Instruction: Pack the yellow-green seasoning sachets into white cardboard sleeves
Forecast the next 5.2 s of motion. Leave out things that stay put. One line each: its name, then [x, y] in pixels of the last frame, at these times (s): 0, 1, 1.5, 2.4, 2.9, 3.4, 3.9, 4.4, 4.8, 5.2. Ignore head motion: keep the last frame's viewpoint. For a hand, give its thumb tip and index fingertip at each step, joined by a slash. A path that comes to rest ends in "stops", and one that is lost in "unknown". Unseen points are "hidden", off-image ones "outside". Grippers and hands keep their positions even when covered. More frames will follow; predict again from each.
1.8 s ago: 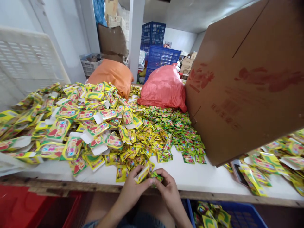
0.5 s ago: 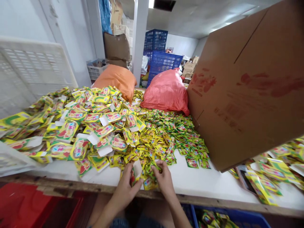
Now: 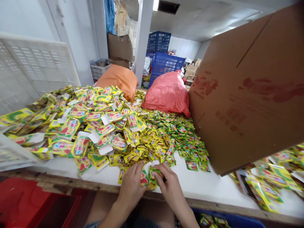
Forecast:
yellow-green cardboard sleeve: [144, 176] [143, 172] [137, 174] [137, 174] [139, 178] [137, 180] [139, 179] [138, 179] [138, 180] hidden
bunch of yellow-green sachets: [154, 174] [150, 169] [142, 171] hidden hidden hidden hidden hidden hidden hidden
left hand: [144, 181]/[146, 164] [148, 177]/[142, 163] [144, 184]/[144, 175] [142, 181]/[143, 168] [137, 176]/[136, 171] [138, 176]/[140, 176] [139, 174]/[141, 173] [136, 171]/[140, 170] [134, 173]/[141, 168] [130, 138]/[136, 138]
right hand: [156, 171]/[152, 169] [146, 168]/[149, 165] [139, 173]/[139, 169] [142, 176]/[139, 174] [145, 176]/[145, 170] [143, 178]/[139, 176] [144, 175]/[142, 173] [145, 175]/[141, 172] [150, 178]/[146, 174] [187, 182]/[186, 183]

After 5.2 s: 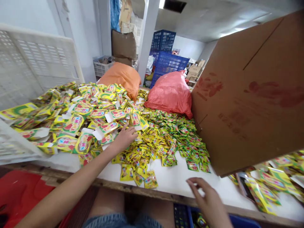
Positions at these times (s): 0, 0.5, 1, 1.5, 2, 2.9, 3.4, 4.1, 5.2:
yellow-green cardboard sleeve: [131, 133] [127, 157] [136, 168] [143, 175] [147, 172] [143, 168] [142, 175] [143, 175] [191, 189]
bunch of yellow-green sachets: [151, 181] [160, 174] [171, 165] [156, 190] [158, 163] hidden hidden hidden hidden
left hand: [134, 136]/[139, 136] [128, 155]/[125, 148] [141, 164]/[138, 158] [150, 172]/[150, 166] [154, 178]/[153, 166] [147, 176]/[146, 160] [141, 173]/[140, 165] [143, 173]/[144, 172] [125, 155]/[135, 146]
right hand: [189, 181]/[188, 182] [164, 168]/[165, 172] [169, 161]/[171, 160] [156, 193]/[153, 190] [162, 166]/[157, 162] [145, 174]/[142, 173] [149, 172]/[148, 169] [149, 174]/[145, 173] [190, 181]/[187, 180]

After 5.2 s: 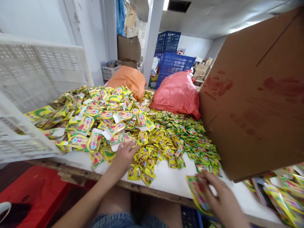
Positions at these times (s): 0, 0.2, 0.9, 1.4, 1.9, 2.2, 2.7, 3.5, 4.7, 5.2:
yellow-green cardboard sleeve: [129, 139] [132, 145] [147, 175] [141, 175] [147, 173] [148, 173] [150, 170] [149, 169] [167, 178] [168, 178]
bunch of yellow-green sachets: hidden hidden hidden [184, 165] [174, 164] [169, 168] [158, 162] [153, 167] hidden hidden
left hand: [132, 156]/[141, 147] [128, 146]/[139, 137] [151, 166]/[151, 157] [149, 170]/[148, 166] [156, 172]/[153, 170] [158, 174]/[154, 172] [160, 180]/[157, 172] [157, 178]/[160, 171] [164, 175]/[165, 165] [165, 176]/[169, 168]
right hand: [198, 185]/[195, 184] [209, 194]/[208, 193] [159, 174]/[153, 171] [182, 167]/[180, 166] [171, 163]/[172, 163] [166, 165]/[169, 160] [158, 160]/[157, 158] [155, 169]/[153, 166] [174, 178]/[172, 172] [175, 172]/[171, 167]

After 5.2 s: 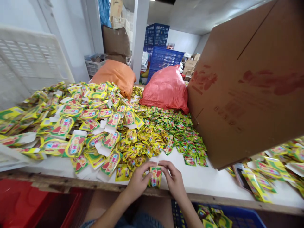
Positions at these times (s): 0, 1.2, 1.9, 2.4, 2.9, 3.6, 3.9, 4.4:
yellow-green cardboard sleeve: [111, 162] [111, 162] [109, 162] [113, 168] [143, 176] [165, 175] [169, 171] [167, 173]
bunch of yellow-green sachets: hidden hidden hidden [146, 153] [198, 162] [210, 170] [191, 166] [173, 165]
left hand: [153, 173]/[157, 164] [154, 171]/[158, 168] [111, 169]/[106, 157] [109, 177]/[110, 163] [134, 180]/[144, 170] [168, 183]/[170, 175] [174, 181]/[174, 175] [173, 181]/[172, 177]
right hand: [163, 168]/[159, 164] [161, 172]/[158, 169] [201, 185]/[200, 184] [143, 151]/[143, 153] [196, 159]/[197, 159] [206, 169]/[203, 170] [196, 163]/[189, 164] [175, 167]/[171, 166]

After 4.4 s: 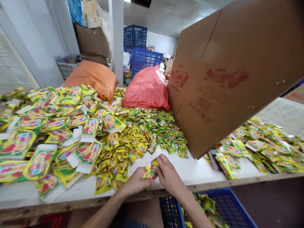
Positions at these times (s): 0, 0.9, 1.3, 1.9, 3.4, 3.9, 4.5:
yellow-green cardboard sleeve: [149, 174] [143, 172] [138, 178] [136, 179] hidden hidden hidden
left hand: [154, 181]/[154, 177] [146, 171]/[139, 162] [140, 170]/[140, 166] [137, 167]/[140, 166] [140, 178]/[140, 172] stops
right hand: [155, 167]/[152, 166] [152, 169]/[152, 166] [147, 168]/[145, 163] [142, 168]/[141, 169] [208, 155]/[222, 158] [207, 156]/[226, 157] [207, 156]/[225, 156]

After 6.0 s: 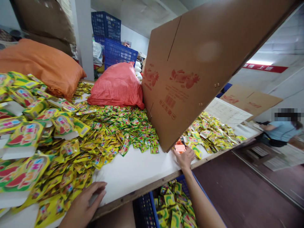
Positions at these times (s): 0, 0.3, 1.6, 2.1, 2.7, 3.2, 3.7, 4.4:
yellow-green cardboard sleeve: hidden hidden hidden [11, 210] [86, 198] [84, 191] [89, 193] [103, 185]
bunch of yellow-green sachets: hidden hidden hidden [99, 152] [125, 150] [120, 159] [122, 189] [116, 188]
smartphone: [180, 148] [180, 147] [173, 158] stops
left hand: [105, 192]/[107, 186] [104, 192]/[107, 186] [8, 191]/outside [28, 209]/[29, 191] [87, 203]/[90, 187] [88, 194]/[91, 184] [97, 191]/[99, 187] [108, 191]/[112, 177]
right hand: [174, 148]/[187, 146] [173, 148]/[187, 146] [153, 157]/[155, 154] [93, 156]/[97, 147] [127, 149]/[127, 146] [119, 159]/[122, 155] [120, 194]/[121, 189] [118, 193]/[115, 182]

